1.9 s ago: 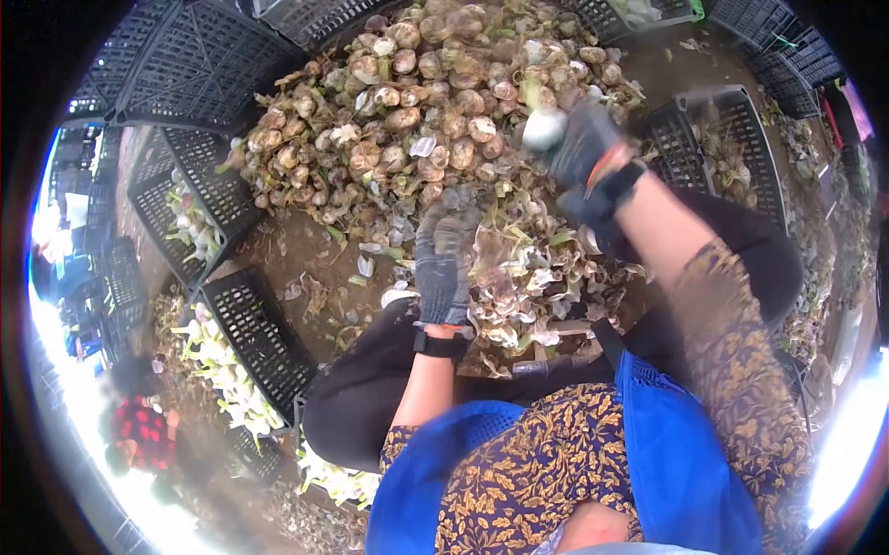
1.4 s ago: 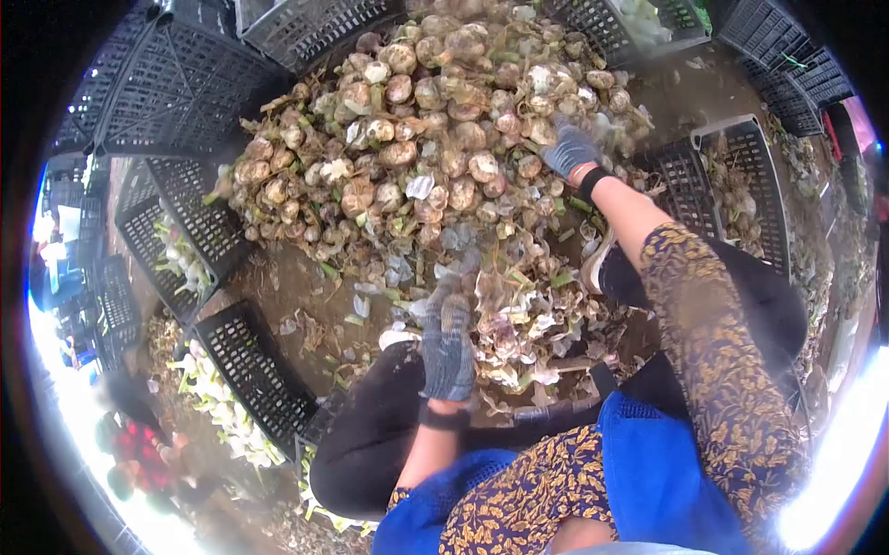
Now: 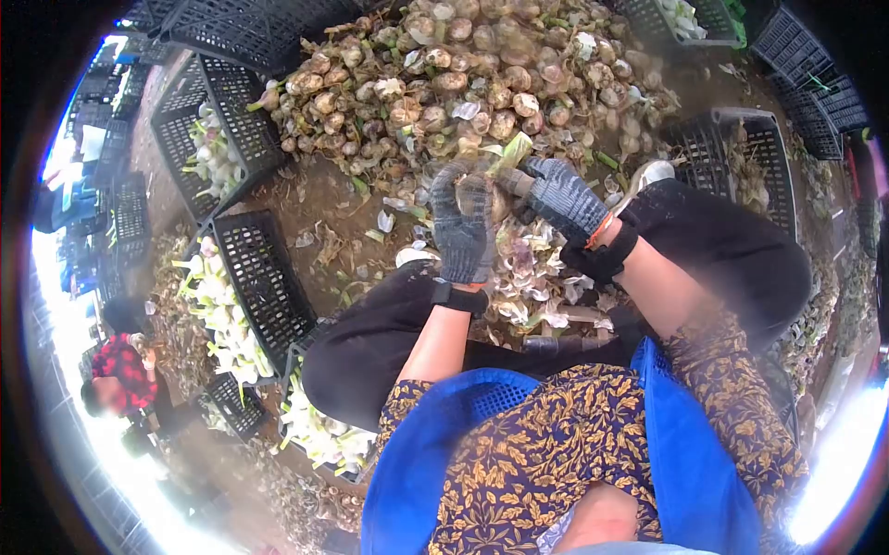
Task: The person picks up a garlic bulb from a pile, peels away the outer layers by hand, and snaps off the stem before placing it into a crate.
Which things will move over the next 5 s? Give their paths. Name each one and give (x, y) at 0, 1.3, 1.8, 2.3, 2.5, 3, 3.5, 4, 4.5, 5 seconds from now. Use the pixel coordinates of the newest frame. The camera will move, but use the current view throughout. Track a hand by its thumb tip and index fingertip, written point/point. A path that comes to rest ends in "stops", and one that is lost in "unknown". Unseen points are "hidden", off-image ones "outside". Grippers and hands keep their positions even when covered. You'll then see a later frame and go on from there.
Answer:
large garlic bulb with green stem: (482, 191) (490, 195) (470, 195) (480, 208) (493, 223) (499, 224) (501, 232) (498, 241) (486, 223) (493, 232)
left hand: (469, 183)/(459, 168) (466, 177)/(490, 172) (454, 166)/(479, 162) (437, 178)/(459, 173) (484, 184)/(493, 173) (490, 188)/(494, 181) (471, 181)/(488, 168) (471, 190)/(487, 189) (451, 184)/(451, 171) (462, 180)/(492, 191)
right hand: (502, 176)/(510, 187) (529, 168)/(523, 183) (577, 140)/(561, 141) (515, 195)/(524, 175) (508, 219)/(496, 199) (514, 226)/(504, 193) (531, 207)/(512, 186) (548, 244)/(539, 235) (516, 236)/(519, 214) (522, 236)/(513, 240)

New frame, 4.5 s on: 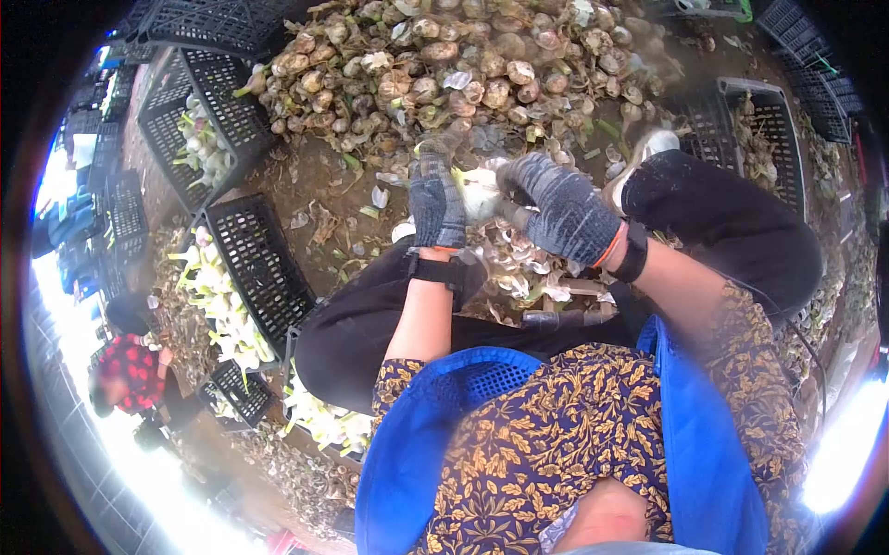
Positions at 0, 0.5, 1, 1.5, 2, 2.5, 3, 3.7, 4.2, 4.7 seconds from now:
large garlic bulb with green stem: (478, 196) (485, 205) (491, 207) (484, 184) (480, 188) (481, 187) (464, 176) (443, 183) (461, 70) hidden
left hand: (441, 156)/(440, 142) (453, 152)/(486, 162) (463, 156)/(471, 158) (467, 151)/(470, 154) (456, 160)/(461, 147) (464, 156)/(470, 153) (428, 148)/(443, 145) (407, 164)/(431, 157) (444, 163)/(425, 151) (458, 173)/(447, 161)
right hand: (509, 209)/(511, 185) (513, 210)/(503, 214) (658, 130)/(620, 96) (491, 185)/(494, 176) (494, 174)/(493, 184) (503, 191)/(511, 181) (542, 139)/(541, 135) (508, 274)/(501, 265) (482, 29)/(446, 48) (508, 112)/(497, 89)

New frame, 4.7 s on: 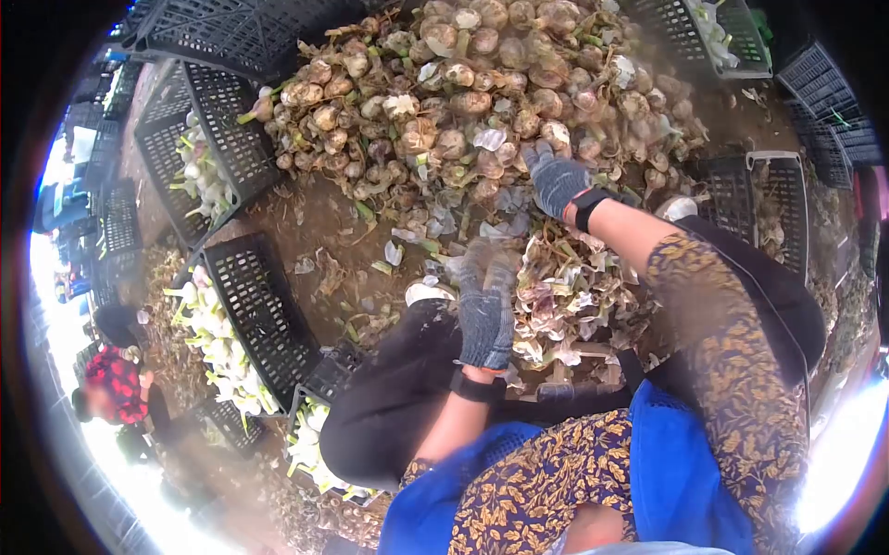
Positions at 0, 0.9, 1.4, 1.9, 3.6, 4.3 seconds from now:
garlic bulb with green stem: (535, 153) (510, 271) (509, 278) (519, 262) (482, 263) (513, 292)
left hand: (501, 266)/(486, 246) (468, 250)/(481, 230) (494, 261)/(493, 242) (535, 271)/(490, 239) (441, 245)/(462, 237) (497, 268)/(493, 244)
right hand: (541, 181)/(531, 154) (538, 246)/(526, 260) (540, 276)/(528, 273) (553, 250)/(551, 247) (574, 276)/(579, 249) (542, 299)/(539, 295)

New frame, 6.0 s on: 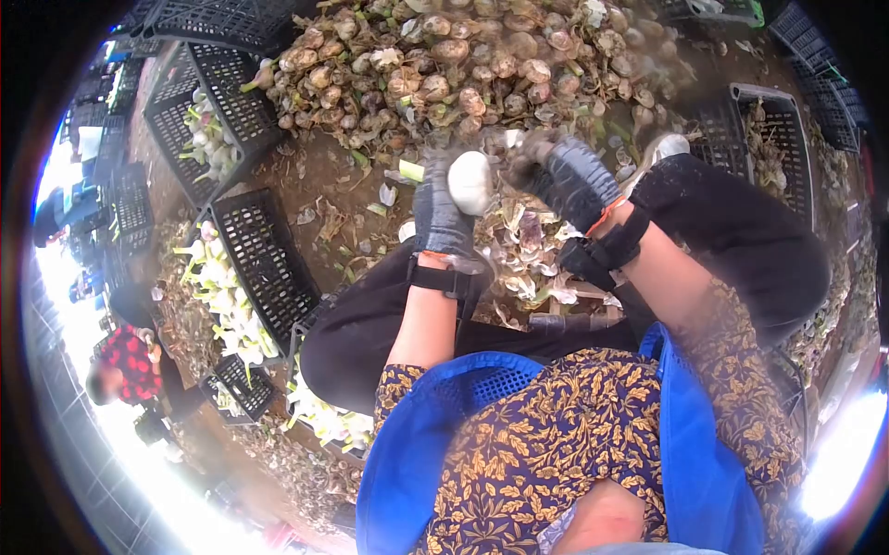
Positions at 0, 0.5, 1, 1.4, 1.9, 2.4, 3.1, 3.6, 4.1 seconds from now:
garlic bulb with green stem: (469, 182) (507, 200) hidden hidden hidden hidden hidden hidden hidden
purple-streaked garlic bulb with green stem: hidden hidden hidden (458, 87) (462, 169) (469, 178) (470, 182) (480, 174) (501, 173)
left hand: (438, 149)/(452, 149) (502, 168)/(487, 165) (451, 174)/(439, 158) (450, 179)/(444, 164) (452, 171)/(427, 148) (449, 162)/(446, 151) (447, 160)/(462, 157) (476, 159)/(470, 153) (481, 160)/(493, 155)
right hand: (533, 141)/(520, 145) (515, 158)/(484, 177) outside (469, 113)/(451, 91) (473, 171)/(457, 166) (487, 167)/(485, 172) (498, 169)/(497, 167) (506, 145)/(500, 147) (513, 170)/(509, 160)

